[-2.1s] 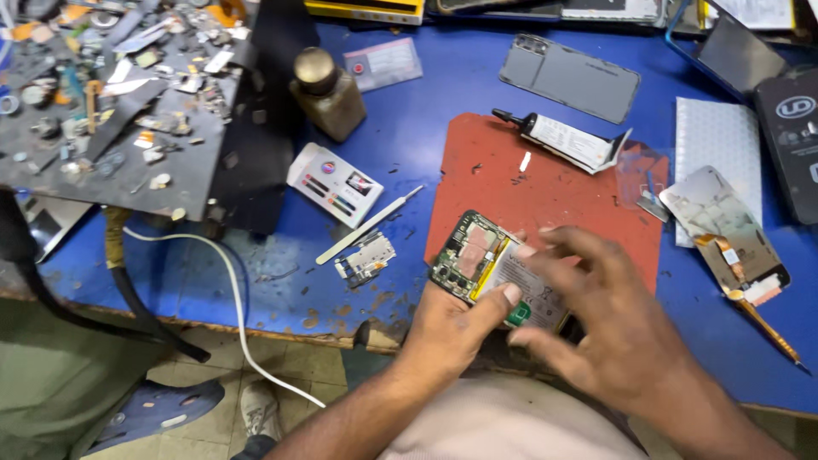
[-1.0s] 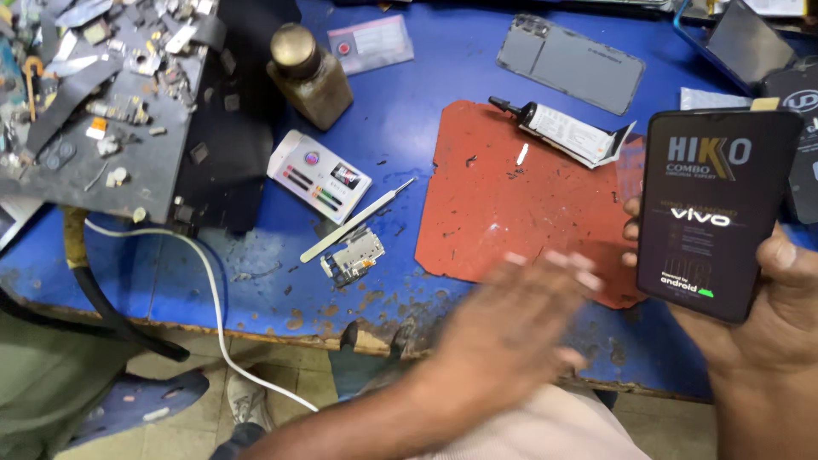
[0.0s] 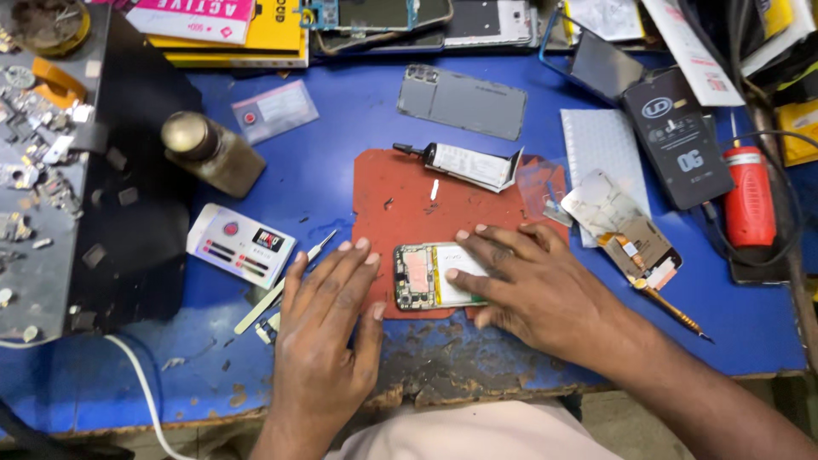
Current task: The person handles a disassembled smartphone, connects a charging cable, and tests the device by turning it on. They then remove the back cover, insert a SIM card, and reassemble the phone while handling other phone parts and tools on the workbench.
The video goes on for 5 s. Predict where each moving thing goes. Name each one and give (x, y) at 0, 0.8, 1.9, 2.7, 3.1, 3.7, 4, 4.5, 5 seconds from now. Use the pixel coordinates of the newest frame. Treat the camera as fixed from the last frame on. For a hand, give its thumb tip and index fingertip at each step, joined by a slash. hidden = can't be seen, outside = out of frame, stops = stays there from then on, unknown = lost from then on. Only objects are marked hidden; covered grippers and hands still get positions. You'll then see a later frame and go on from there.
opened Vivo smartphone: (454, 275) (458, 276) (458, 276) (442, 286) (441, 276) (440, 265) (441, 266) (452, 288) (452, 288)
blue phone housing frame: (593, 61) (570, 57) (663, 54) (455, 285) (451, 274) (448, 260) (449, 262) (461, 289) (461, 289)
left hand: (373, 305)/(371, 260) (357, 294)/(357, 260) (360, 298)/(362, 269) (355, 314)/(355, 283) (395, 310)/(393, 267) (409, 298)/(399, 247) (408, 298)/(403, 248) (418, 324)/(409, 256) (429, 332)/(426, 281)
right hand: (479, 325)/(455, 276) (583, 88)/(599, 22) (771, 19)/(658, 24) (489, 327)/(447, 295) (492, 317)/(450, 291) (488, 309)/(449, 279) (482, 313)/(448, 280) (498, 336)/(457, 299) (503, 336)/(466, 298)

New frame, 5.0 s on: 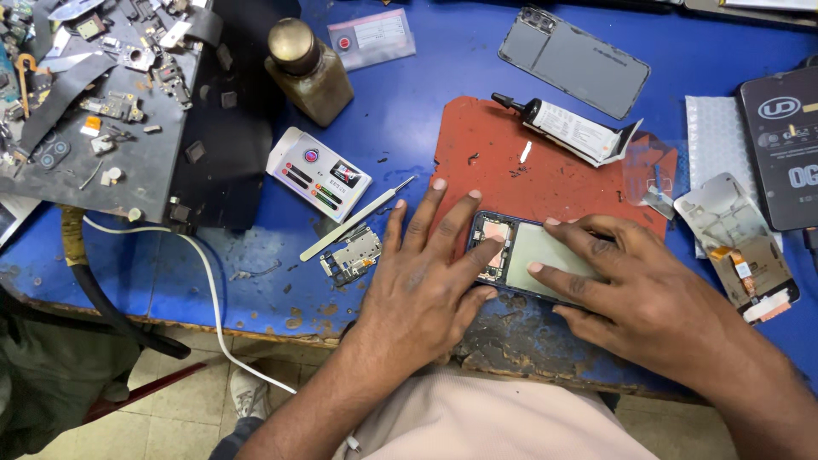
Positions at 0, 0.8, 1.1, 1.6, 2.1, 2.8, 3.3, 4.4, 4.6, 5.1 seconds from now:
opened Vivo smartphone: (524, 256) (529, 258) (544, 278) (531, 274) (533, 274) (530, 275) (527, 278) (526, 262) stops
blue phone housing frame: (537, 258) (539, 261) (546, 254) (535, 250) (537, 249) (532, 249) (530, 249) (526, 253) (530, 256) (522, 247)
left hand: (490, 295)/(497, 242) (489, 293)/(497, 250) (497, 280)/(504, 239) (488, 279)/(489, 237) (495, 278)/(500, 241) (476, 276)/(492, 245) (496, 283)/(494, 229) (559, 274)/(493, 198) (561, 271)/(494, 206) (575, 262)/(512, 226)
right hand: (568, 316)/(537, 268) (576, 317)/(543, 264) (590, 301)/(558, 249) (589, 302)/(553, 250) (590, 302)/(554, 250) (582, 305)/(545, 254) (577, 296)/(553, 246) (563, 273)/(574, 211) (549, 267)/(566, 214) (546, 256)/(560, 227)

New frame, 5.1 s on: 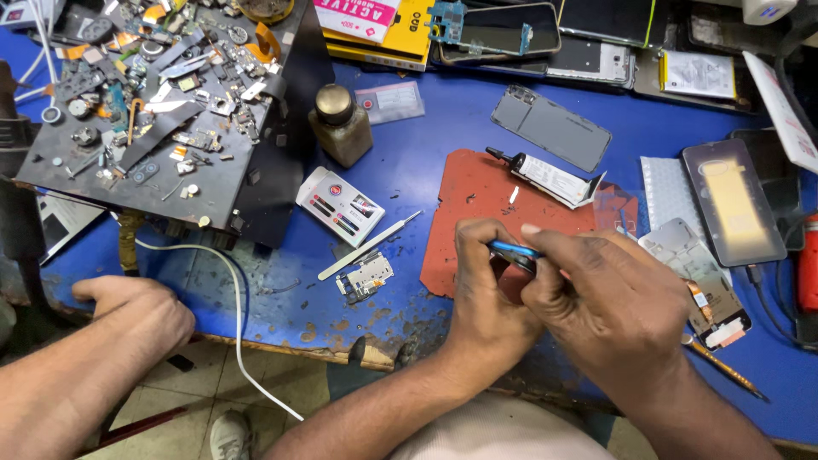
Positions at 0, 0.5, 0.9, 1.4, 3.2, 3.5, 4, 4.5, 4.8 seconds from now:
opened Vivo smartphone: (514, 264) (509, 285) (516, 300) (505, 280) (516, 281) (516, 281) (516, 281) (497, 275) (501, 277)
blue phone housing frame: (515, 252) (518, 276) (526, 293) (511, 275) (683, 213) (666, 240) (660, 248) (529, 270) (503, 260)
motherboard cover plate: (364, 276) (364, 276) (364, 276) (377, 267) (394, 244) (482, 261) (482, 257) (470, 251) (465, 250)
left hand: (557, 268)/(506, 240) (536, 310)/(489, 227) (521, 338)/(473, 238) (373, 295)/(363, 264) (385, 266)/(378, 218) (461, 260)/(466, 234) (464, 256)/(471, 217) (455, 285)/(462, 202) (444, 290)/(456, 208)
right hand: (534, 253)/(543, 228) (548, 338)/(537, 260) (556, 344)/(552, 284) (537, 326)/(536, 269) (640, 283)/(678, 249) (646, 290)/(686, 256) (643, 296)/(681, 257) (551, 323)/(534, 275) (527, 318)/(501, 273)

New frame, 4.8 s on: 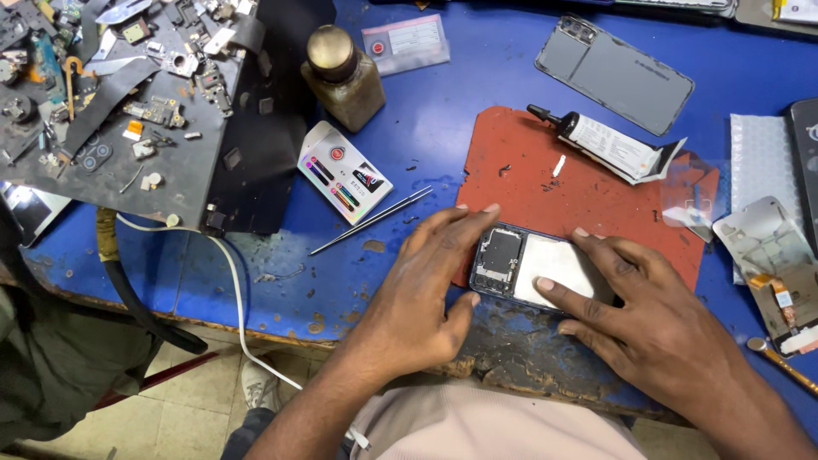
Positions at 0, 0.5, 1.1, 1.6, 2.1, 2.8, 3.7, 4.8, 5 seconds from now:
opened Vivo smartphone: (534, 268) (536, 269) (538, 270) (546, 259) (543, 256) (544, 241) (573, 257) (557, 270) (540, 272)
blue phone housing frame: (543, 270) (540, 267) (544, 268) (546, 263) (542, 262) (542, 248) (558, 243) (576, 290) (560, 294)
left hand: (469, 302)/(489, 210) (470, 292)/(491, 204) (486, 301)/(509, 243) (491, 265)/(521, 243) (492, 266)/(521, 240) (521, 255)/(522, 229) (557, 285)/(553, 233) (560, 306)/(571, 278) (553, 306)/(573, 291)
right hand: (566, 333)/(539, 281) (564, 328)/(538, 280) (581, 318)/(552, 275) (569, 300)/(576, 266) (563, 287)/(572, 256) (562, 268)/(571, 242) (600, 271)/(598, 234) (614, 301)/(642, 277) (587, 301)/(616, 289)

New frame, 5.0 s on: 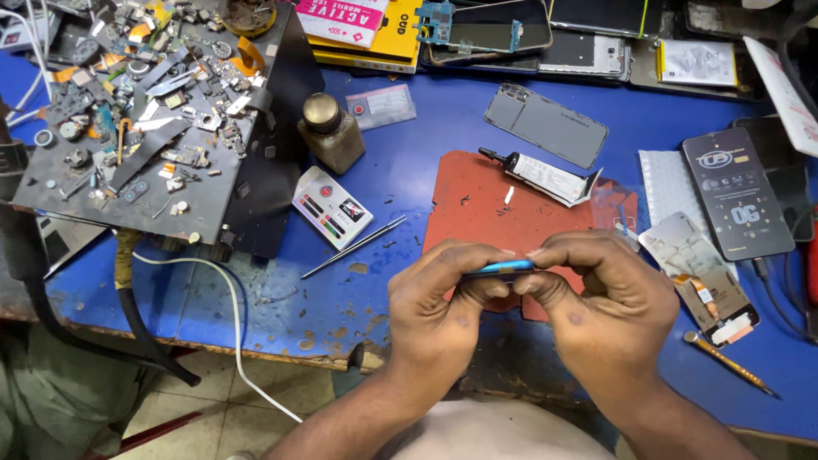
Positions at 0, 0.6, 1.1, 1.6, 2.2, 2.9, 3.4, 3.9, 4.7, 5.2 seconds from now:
opened Vivo smartphone: (501, 273) (454, 276) (426, 280) (439, 267) (451, 292) (464, 279) (459, 242) (454, 244) (479, 311) (479, 309)
blue phone housing frame: (501, 266) (453, 267) (426, 275) (439, 261) (456, 278) (465, 265) (456, 231) (455, 233) (476, 293) (476, 291)
motherboard cover plate: hidden hidden hidden (391, 233) (410, 240) (411, 243) hidden hidden (453, 266) (457, 267)
left hand: (496, 274)/(507, 257) (442, 274)/(444, 260) (405, 281)/(397, 265) (391, 259)/(374, 204) (413, 276)/(408, 208) (438, 261)/(407, 215) (426, 224)/(400, 193) (433, 228)/(427, 197) (413, 276)/(460, 243) (414, 277)/(466, 247)
right hand: (524, 272)/(542, 258) (484, 274)/(496, 261) (477, 283)/(490, 279) (506, 307)/(513, 282) (520, 336)/(539, 291) (543, 291)/(557, 281) (527, 229)/(533, 201) (548, 229)/(561, 212) (517, 299)/(538, 290) (502, 296)/(521, 279)

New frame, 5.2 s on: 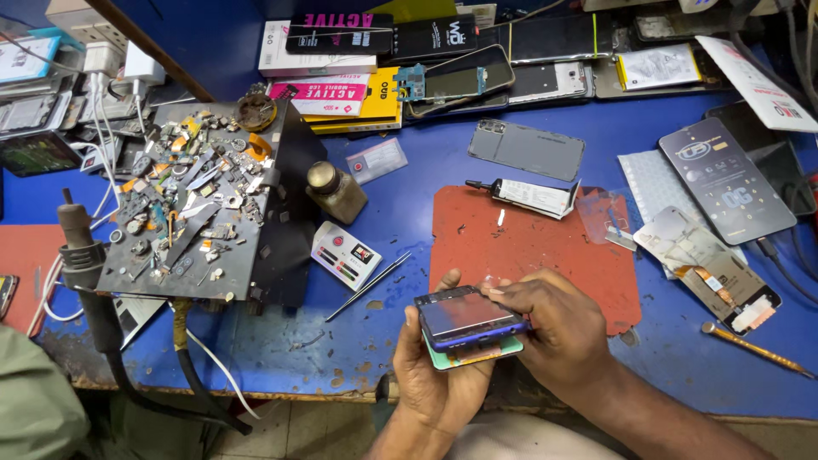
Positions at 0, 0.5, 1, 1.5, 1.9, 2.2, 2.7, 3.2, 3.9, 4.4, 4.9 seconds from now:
opened Vivo smartphone: (470, 332) (464, 323) (462, 321) (456, 290) (467, 281) stops
blue phone housing frame: (465, 316) (461, 309) (466, 310) (461, 282) (471, 274) stops
motherboard cover plate: (444, 295) (426, 290) (437, 289) (424, 260) (434, 252) stops
left hand: (404, 310)/(454, 276) (402, 306)/(429, 270) (412, 304)/(438, 272) (432, 282)/(421, 240) (445, 273)/(429, 231) (449, 274)/(429, 232) (453, 273)/(426, 232) stops
right hand: (491, 317)/(501, 297) (532, 322)/(532, 292) (531, 334)/(534, 313) outside/(816, 190) outside/(810, 180) outside (767, 201)/(756, 194) (780, 190)/(769, 184) (757, 185)/(749, 181) outside/(814, 161) (813, 165)/(798, 158)

